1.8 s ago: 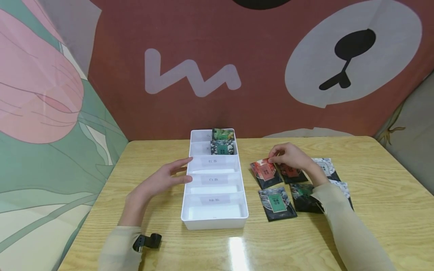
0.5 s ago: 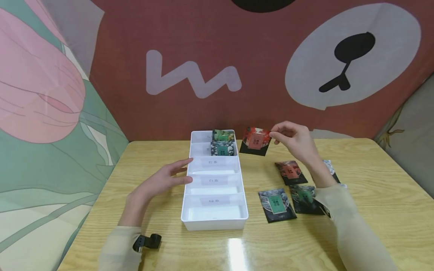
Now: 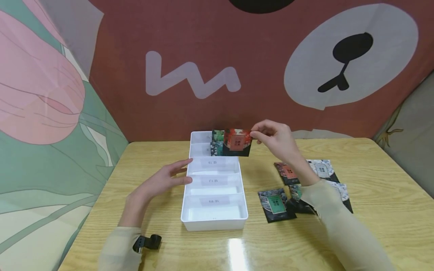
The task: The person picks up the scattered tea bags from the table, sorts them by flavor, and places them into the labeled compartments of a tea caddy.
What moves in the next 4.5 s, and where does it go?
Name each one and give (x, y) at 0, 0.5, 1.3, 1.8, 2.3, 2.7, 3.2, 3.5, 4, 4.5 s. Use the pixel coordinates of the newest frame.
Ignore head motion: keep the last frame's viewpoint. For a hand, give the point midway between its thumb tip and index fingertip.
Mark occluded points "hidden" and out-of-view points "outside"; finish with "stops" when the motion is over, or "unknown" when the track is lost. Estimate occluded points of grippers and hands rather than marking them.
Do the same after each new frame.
red and black tea bag: (237, 142) (227, 146) (225, 159) (224, 163) stops
right hand: (254, 133) (242, 137) (237, 152) (236, 156) (243, 155) (251, 155) (262, 157) (270, 158) (282, 157) (291, 162)

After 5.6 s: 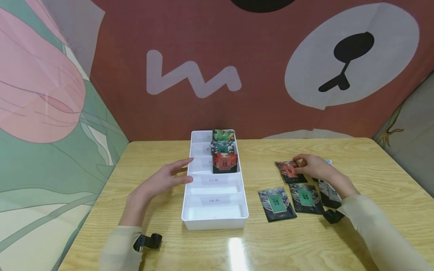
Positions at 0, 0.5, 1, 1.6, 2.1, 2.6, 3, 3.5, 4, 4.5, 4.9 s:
red and black tea bag: (291, 172) (291, 171) (290, 172) (284, 167) (280, 159) (268, 153) (259, 149) (239, 148) (224, 154) (224, 163) (225, 165)
right hand: (294, 165) (297, 168) (298, 168) (293, 159) (289, 156) (280, 151) (271, 148) (253, 147) (236, 153) (235, 162) (239, 162)

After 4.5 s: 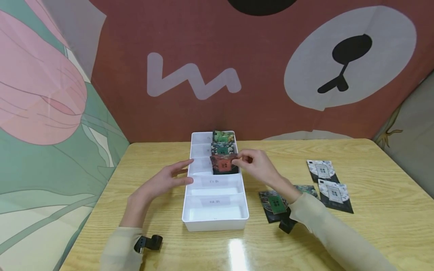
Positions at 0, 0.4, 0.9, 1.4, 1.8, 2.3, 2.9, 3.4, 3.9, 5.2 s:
white and black tea bag: (323, 171) (323, 171) (323, 171) (323, 171) (323, 171) (323, 171) (323, 171) (323, 171) (322, 169) (313, 166)
right hand: (235, 163) (239, 163) (248, 163) (265, 161) (283, 158) (305, 161) (325, 161) (330, 166) (329, 164) (326, 155)

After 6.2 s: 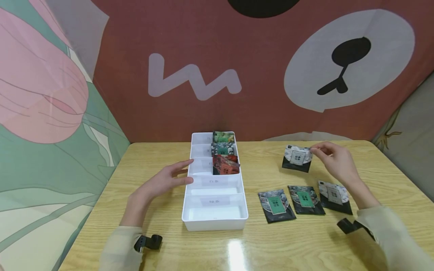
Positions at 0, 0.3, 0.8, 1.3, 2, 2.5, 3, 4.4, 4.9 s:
white and black tea bag: (297, 158) (290, 157) (279, 158) (267, 160) (240, 162) (225, 168) (223, 176) (226, 183) (226, 183)
right hand: (314, 149) (307, 149) (295, 149) (284, 150) (257, 153) (239, 158) (235, 166) (253, 175) (275, 175)

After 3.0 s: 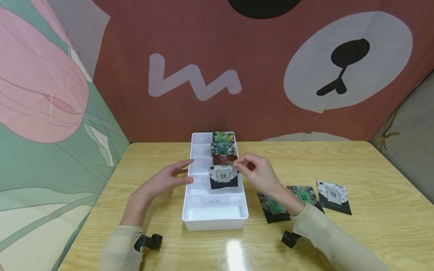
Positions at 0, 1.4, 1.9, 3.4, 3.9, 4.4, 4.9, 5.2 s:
right hand: (235, 166) (253, 175) (275, 175) (334, 183) (344, 187) (344, 191) (344, 192) (347, 194)

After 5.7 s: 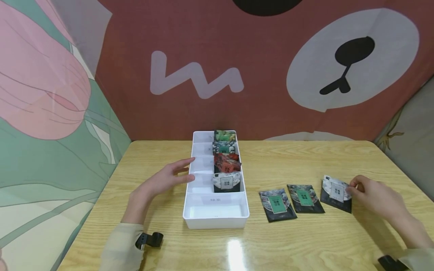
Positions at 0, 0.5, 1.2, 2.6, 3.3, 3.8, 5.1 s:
white and black tea bag: (336, 193) (337, 169) (323, 161) (244, 156) (225, 174) (226, 180) (227, 183)
right hand: (350, 188) (356, 174) (349, 162) (267, 153) (241, 168) (238, 172) (257, 174)

